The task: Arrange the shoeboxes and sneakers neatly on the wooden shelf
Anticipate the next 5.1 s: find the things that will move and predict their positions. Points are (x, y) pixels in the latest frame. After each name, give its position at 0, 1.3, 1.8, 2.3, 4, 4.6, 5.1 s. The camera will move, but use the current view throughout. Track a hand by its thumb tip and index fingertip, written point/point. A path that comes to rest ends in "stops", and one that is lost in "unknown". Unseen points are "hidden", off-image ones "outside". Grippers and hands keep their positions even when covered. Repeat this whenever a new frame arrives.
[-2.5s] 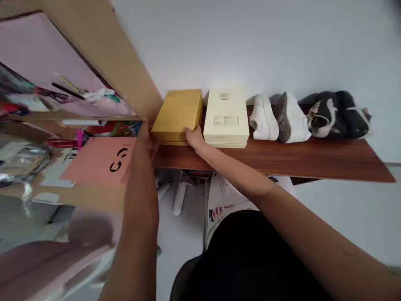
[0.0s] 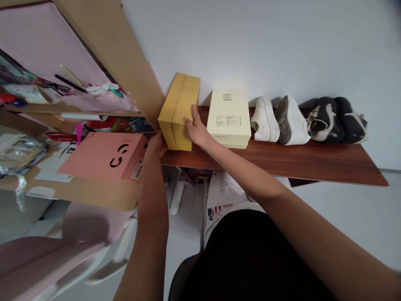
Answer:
cream shoebox: (229, 118) (229, 118) (229, 118) (227, 117) (239, 113) (231, 117) (229, 121)
right hand: (183, 115)/(193, 105) (191, 126)/(198, 130) (228, 145)/(227, 132) (247, 129)/(240, 131) (263, 117)/(260, 108) (263, 125)/(248, 124) (255, 135)/(244, 134)

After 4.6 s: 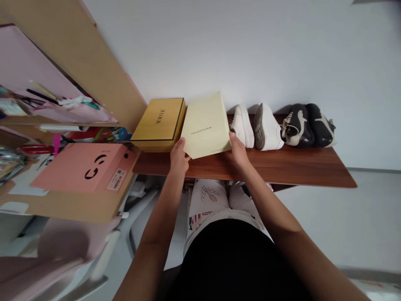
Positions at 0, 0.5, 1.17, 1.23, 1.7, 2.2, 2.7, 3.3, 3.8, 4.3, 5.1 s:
left hand: (182, 137)/(184, 138) (182, 142)/(179, 139) (187, 139)/(185, 134) (187, 138)/(185, 134) (196, 157)/(188, 152) (251, 145)/(238, 134) (251, 146)/(250, 135) (244, 146)/(247, 136) (247, 143)/(250, 132) (306, 147)/(290, 132) (307, 146)/(307, 139)
right hand: (232, 133)/(223, 132) (229, 143)/(222, 141) (221, 140)/(225, 133) (221, 140)/(224, 133) (257, 146)/(255, 142) (263, 145)/(269, 141) (268, 146)/(272, 138) (262, 146)/(262, 137) (264, 142)/(265, 132) (317, 139)/(326, 141) (320, 148)/(325, 140)

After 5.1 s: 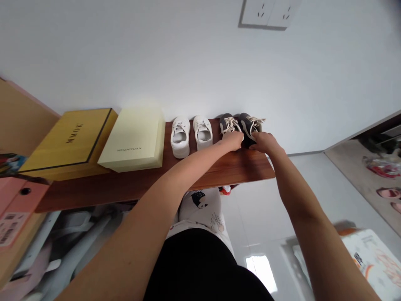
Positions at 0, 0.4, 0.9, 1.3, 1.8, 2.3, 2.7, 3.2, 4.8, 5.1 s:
mustard yellow shoebox: (71, 143) (71, 143) (71, 143) (71, 143) (72, 144) (75, 144) (77, 143) (81, 141) (78, 144) (78, 144)
cream shoebox: (134, 139) (134, 139) (134, 139) (134, 139) (135, 140) (132, 129) (140, 143) stops
left hand: (239, 149)/(239, 142) (237, 148)/(237, 141) (236, 145)/(237, 138) (199, 209)/(195, 212) (58, 171)/(61, 178) unknown
right hand: (251, 148)/(254, 141) (248, 147)/(248, 139) (246, 146)/(245, 135) (234, 162)/(238, 160) (137, 157)/(139, 164) (115, 157)/(124, 147) (128, 177)/(125, 177) (133, 175)/(128, 176) (215, 150)/(223, 147) (245, 146)/(254, 140)

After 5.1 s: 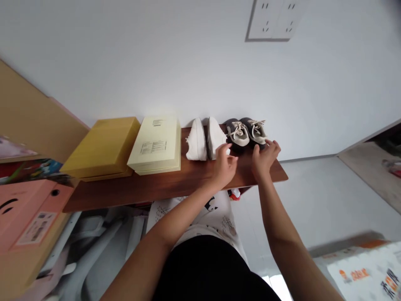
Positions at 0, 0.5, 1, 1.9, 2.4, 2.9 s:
black sneaker with cream laces: (256, 133) (260, 128) (257, 130) (246, 136) stops
left hand: (234, 159)/(229, 145) (244, 134)/(242, 135) unknown
right hand: (255, 148)/(264, 142) (270, 135)/(275, 139) (266, 135)/(269, 139) (235, 180)/(233, 177) (147, 203)/(153, 194) (95, 170)/(119, 150)

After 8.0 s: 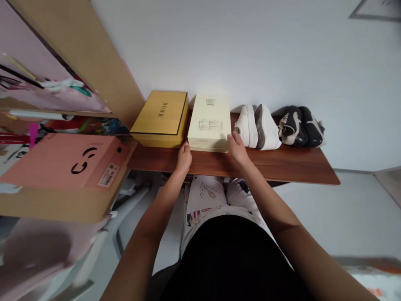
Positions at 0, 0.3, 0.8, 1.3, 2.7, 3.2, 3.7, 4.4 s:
cream shoebox: (210, 122) (209, 123) (201, 120) (212, 121) (209, 127) (208, 122) (208, 122) (205, 121)
left hand: (186, 142)/(191, 141) (185, 138)/(194, 142) (185, 138)/(188, 128) (202, 141)/(205, 129) (186, 138)/(187, 137) (186, 135)/(187, 132) (187, 137)/(182, 135) (253, 141)/(240, 133)

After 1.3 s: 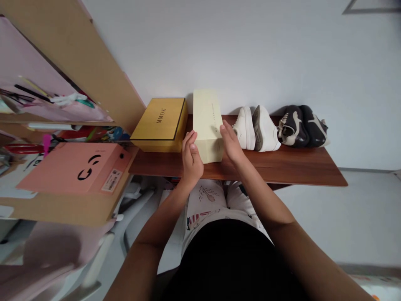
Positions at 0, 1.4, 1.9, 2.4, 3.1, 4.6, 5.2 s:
left hand: (194, 146)/(198, 134) (183, 144)/(185, 142) (183, 140)/(185, 137) (183, 142)/(180, 140) (251, 144)/(238, 136) (247, 145)/(248, 135) (301, 148)/(290, 134)

